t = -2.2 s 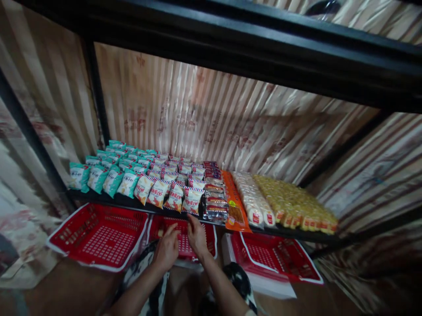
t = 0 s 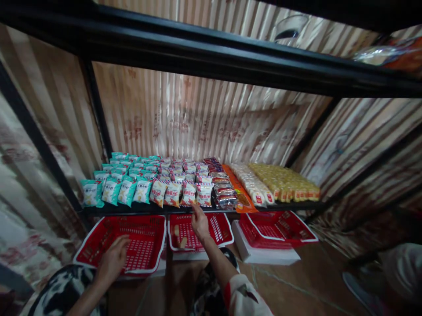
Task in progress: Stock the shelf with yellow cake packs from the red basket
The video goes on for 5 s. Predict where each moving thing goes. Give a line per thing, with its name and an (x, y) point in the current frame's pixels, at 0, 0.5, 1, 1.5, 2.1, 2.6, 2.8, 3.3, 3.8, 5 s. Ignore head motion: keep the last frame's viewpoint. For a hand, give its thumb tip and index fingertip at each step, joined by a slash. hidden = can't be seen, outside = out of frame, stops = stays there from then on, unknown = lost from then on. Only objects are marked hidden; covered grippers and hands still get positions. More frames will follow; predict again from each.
left hand: (121, 247)/(130, 243) (146, 249)/(153, 247) (179, 276)/(184, 270) (207, 294)/(210, 284) (231, 224)/(231, 219) (232, 202)/(230, 195) (234, 199)/(231, 191) (232, 195)/(223, 187) (228, 193)/(217, 189) (222, 179)/(215, 178)
right hand: (194, 215)/(190, 204) (205, 205)/(199, 198) (224, 206)/(217, 200) (245, 210)/(236, 203) (274, 211)/(266, 205) (262, 192)/(255, 188) (247, 182)/(242, 178) (215, 169)/(212, 167) (215, 172)/(211, 172) (216, 172)/(212, 172)

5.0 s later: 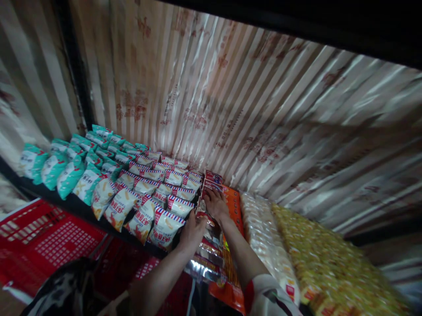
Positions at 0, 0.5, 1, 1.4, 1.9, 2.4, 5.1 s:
row of red and silver foil snack packets: (210, 237) (213, 238) (211, 229) (210, 223) (208, 218) (209, 221) (206, 228)
left hand: (204, 215)/(198, 206) (204, 224)/(198, 208) (225, 251)/(216, 222) (227, 253)/(215, 225) (224, 252)/(215, 224) (217, 245)/(211, 220) unknown
right hand: (206, 197)/(202, 193) (208, 198)/(204, 193) (207, 197)/(205, 191) (206, 192)/(207, 188) (203, 189)/(206, 183) (202, 190)/(205, 184) (208, 193)/(207, 183)

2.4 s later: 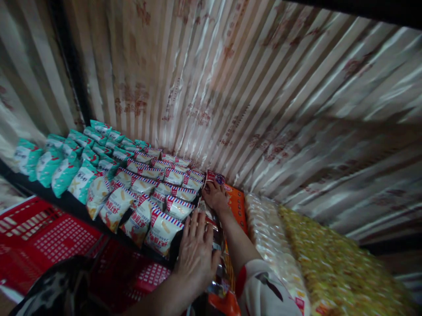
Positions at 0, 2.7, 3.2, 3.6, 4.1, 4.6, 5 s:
row of red and silver foil snack packets: (211, 224) (208, 230) (208, 234) (207, 232) (205, 230) stops

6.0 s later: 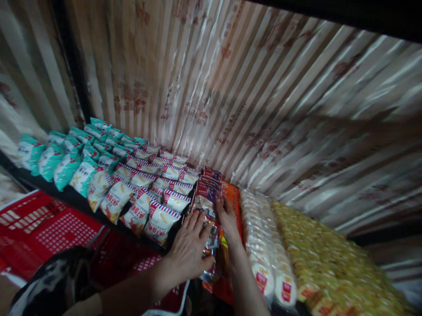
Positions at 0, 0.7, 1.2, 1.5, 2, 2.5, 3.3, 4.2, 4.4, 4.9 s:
row of red and silver foil snack packets: (207, 213) (208, 220) (208, 221) (210, 224) (205, 236) (203, 236) (201, 228) stops
left hand: (215, 259)/(212, 225) (218, 226)/(216, 205) (218, 230)/(214, 210) (223, 225)/(219, 207) (224, 209)/(216, 198) (221, 204)/(215, 191) (152, 245)/(153, 227) (167, 229)/(167, 213) (168, 230)/(167, 213) (166, 233)/(163, 215)

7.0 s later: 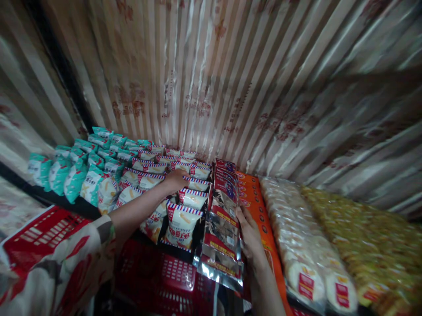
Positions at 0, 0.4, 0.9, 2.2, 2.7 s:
left hand: (186, 182)/(189, 178) (190, 180)/(195, 178) (194, 169)/(191, 163) unknown

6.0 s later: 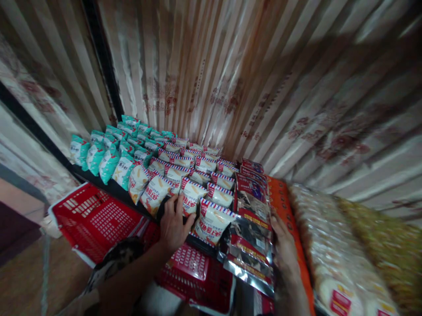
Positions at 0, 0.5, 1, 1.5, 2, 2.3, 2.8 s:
row of red and silver foil snack packets: (252, 226) (247, 224) (243, 220) stops
white snack bag with striped edge: (190, 198) (189, 200) (188, 199) (188, 199) (183, 197) (177, 198) (177, 198)
left hand: (190, 214)/(183, 195) (187, 213)/(181, 195) (166, 217)/(171, 201) (145, 210)/(148, 195) (141, 210)/(137, 194) (144, 213)/(140, 196) (145, 211)/(146, 196)

